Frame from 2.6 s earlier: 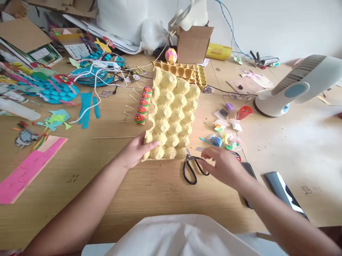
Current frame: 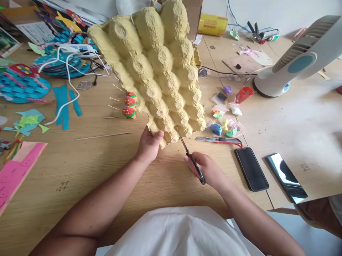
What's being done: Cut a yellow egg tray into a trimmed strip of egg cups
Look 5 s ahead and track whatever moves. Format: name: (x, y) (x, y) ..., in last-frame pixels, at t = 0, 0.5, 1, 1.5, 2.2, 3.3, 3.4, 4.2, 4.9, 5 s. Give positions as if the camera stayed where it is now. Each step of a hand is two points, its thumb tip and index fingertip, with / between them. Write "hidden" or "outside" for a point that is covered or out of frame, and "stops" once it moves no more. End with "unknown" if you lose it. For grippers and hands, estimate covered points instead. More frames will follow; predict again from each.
yellow egg tray: (161, 83) (161, 87) (163, 89) (160, 93) (167, 96) (162, 91) (162, 88) (160, 83) (165, 89) (167, 91)
black-handled scissors: (192, 159) (190, 158) (189, 158) (191, 159) (194, 163) (192, 166) (192, 165) (193, 165) (193, 165) (194, 162)
left hand: (161, 132)/(160, 115) (162, 130)/(161, 116) (161, 128)/(160, 115) (157, 124)/(162, 114) (159, 127)/(163, 116) (158, 127)/(163, 116) (158, 128)/(163, 116) (159, 131)/(163, 117) (152, 123)/(166, 115) (152, 122)/(166, 115)
right hand: (183, 158)/(195, 169) (182, 158)/(194, 166) (181, 157)/(194, 165) (182, 160)/(194, 167) (186, 165)/(200, 173) (187, 165)/(193, 177) (187, 165)/(193, 176) (187, 165)/(194, 173) (187, 164)/(192, 170) (187, 163)/(194, 166)

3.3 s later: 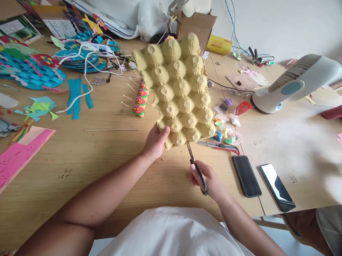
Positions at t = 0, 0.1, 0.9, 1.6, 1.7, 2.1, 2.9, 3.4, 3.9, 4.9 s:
yellow egg tray: (176, 96) (176, 93) (176, 89) (179, 94) (180, 96) (191, 108) (190, 111) (188, 116) stops
left hand: (168, 126)/(172, 118) (168, 127)/(172, 118) (170, 130)/(172, 119) (164, 122)/(175, 117) (164, 121)/(175, 117) (167, 120)/(183, 119) (170, 121)/(182, 118) (171, 119)/(183, 119) (171, 119)/(182, 121) (172, 120)/(180, 119)
right hand: (189, 165)/(194, 177) (189, 165)/(194, 176) (189, 166)/(195, 174) (189, 164)/(193, 171) (189, 163)/(195, 168) (190, 165)/(197, 166) (188, 165)/(200, 169) (187, 166)/(197, 172) (186, 165)/(197, 171) (185, 161)/(194, 169)

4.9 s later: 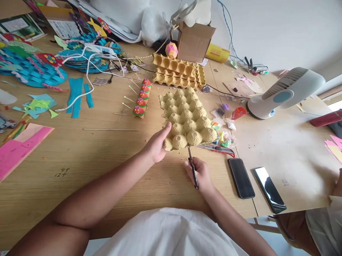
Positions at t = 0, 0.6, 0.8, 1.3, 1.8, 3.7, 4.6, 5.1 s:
yellow egg tray: (186, 119) (190, 124) (190, 124) (190, 126) (189, 125) hidden (191, 122) (189, 126)
left hand: (172, 122)/(179, 121) (173, 125)/(183, 125) (174, 126)/(183, 126) (177, 128)/(184, 129) (176, 128)/(183, 129) unknown
right hand: (182, 162)/(191, 170) (183, 163)/(192, 170) (184, 163)/(194, 171) (184, 163)/(196, 171) (184, 163)/(193, 172) (190, 165)/(196, 170) (199, 149)/(197, 139) (198, 152)/(194, 140)

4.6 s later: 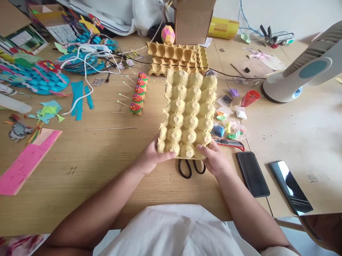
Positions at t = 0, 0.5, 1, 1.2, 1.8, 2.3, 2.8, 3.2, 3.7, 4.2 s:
yellow egg tray: (188, 114) (185, 119) (183, 114) (179, 116) (187, 124) (188, 123) (187, 123) (184, 127) (183, 128) (182, 130)
left hand: (176, 153)/(176, 133) (175, 157)/(180, 141) (173, 151)/(175, 137) (171, 148)/(172, 135) (176, 152)/(176, 138) (176, 151)/(177, 137) (175, 151)/(178, 137) (174, 150)/(177, 138) stops
right hand: (197, 145)/(197, 132) (196, 147)/(194, 135) (197, 149)/(196, 135) (196, 153)/(194, 141) (204, 157)/(194, 148) (198, 155)/(189, 146) (198, 154)/(191, 147) (200, 152)/(190, 146) (203, 152)/(190, 145) (203, 152)/(187, 147)

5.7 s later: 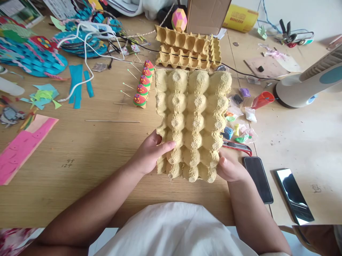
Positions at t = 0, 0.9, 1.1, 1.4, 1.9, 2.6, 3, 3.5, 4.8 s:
yellow egg tray: (191, 126) (200, 129) (199, 130) (197, 133) (198, 136) (196, 137) stops
left hand: (176, 142)/(177, 128) (188, 144)/(191, 126) (187, 146)/(191, 129) (186, 145)/(189, 128) (186, 144)/(185, 134) (188, 144)/(186, 136) (187, 143)/(187, 137) (188, 144)/(187, 138) (188, 145)/(187, 139)
right hand: (220, 157)/(199, 149) (215, 150)/(205, 138) (214, 150)/(204, 139) (213, 148)/(203, 139) (215, 150)/(205, 139) (213, 147)/(204, 136) (213, 147)/(203, 136) (215, 146)/(203, 136) (217, 147)/(201, 138)

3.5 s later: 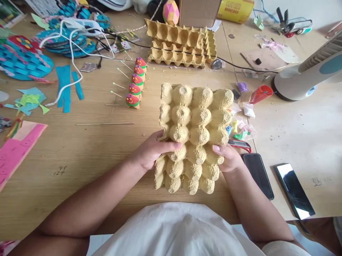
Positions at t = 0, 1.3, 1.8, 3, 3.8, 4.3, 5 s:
left hand: (183, 145)/(183, 138) (183, 147)/(183, 140) (182, 147)/(185, 138) (181, 145)/(183, 137) (172, 129)/(176, 116) (180, 131)/(180, 118) (184, 134)/(184, 121)
right hand: (212, 146)/(199, 136) (214, 148)/(197, 137) (215, 148)/(199, 137) (214, 147)/(197, 137) (214, 152)/(200, 139) (226, 140)/(207, 123) (212, 138)/(204, 122)

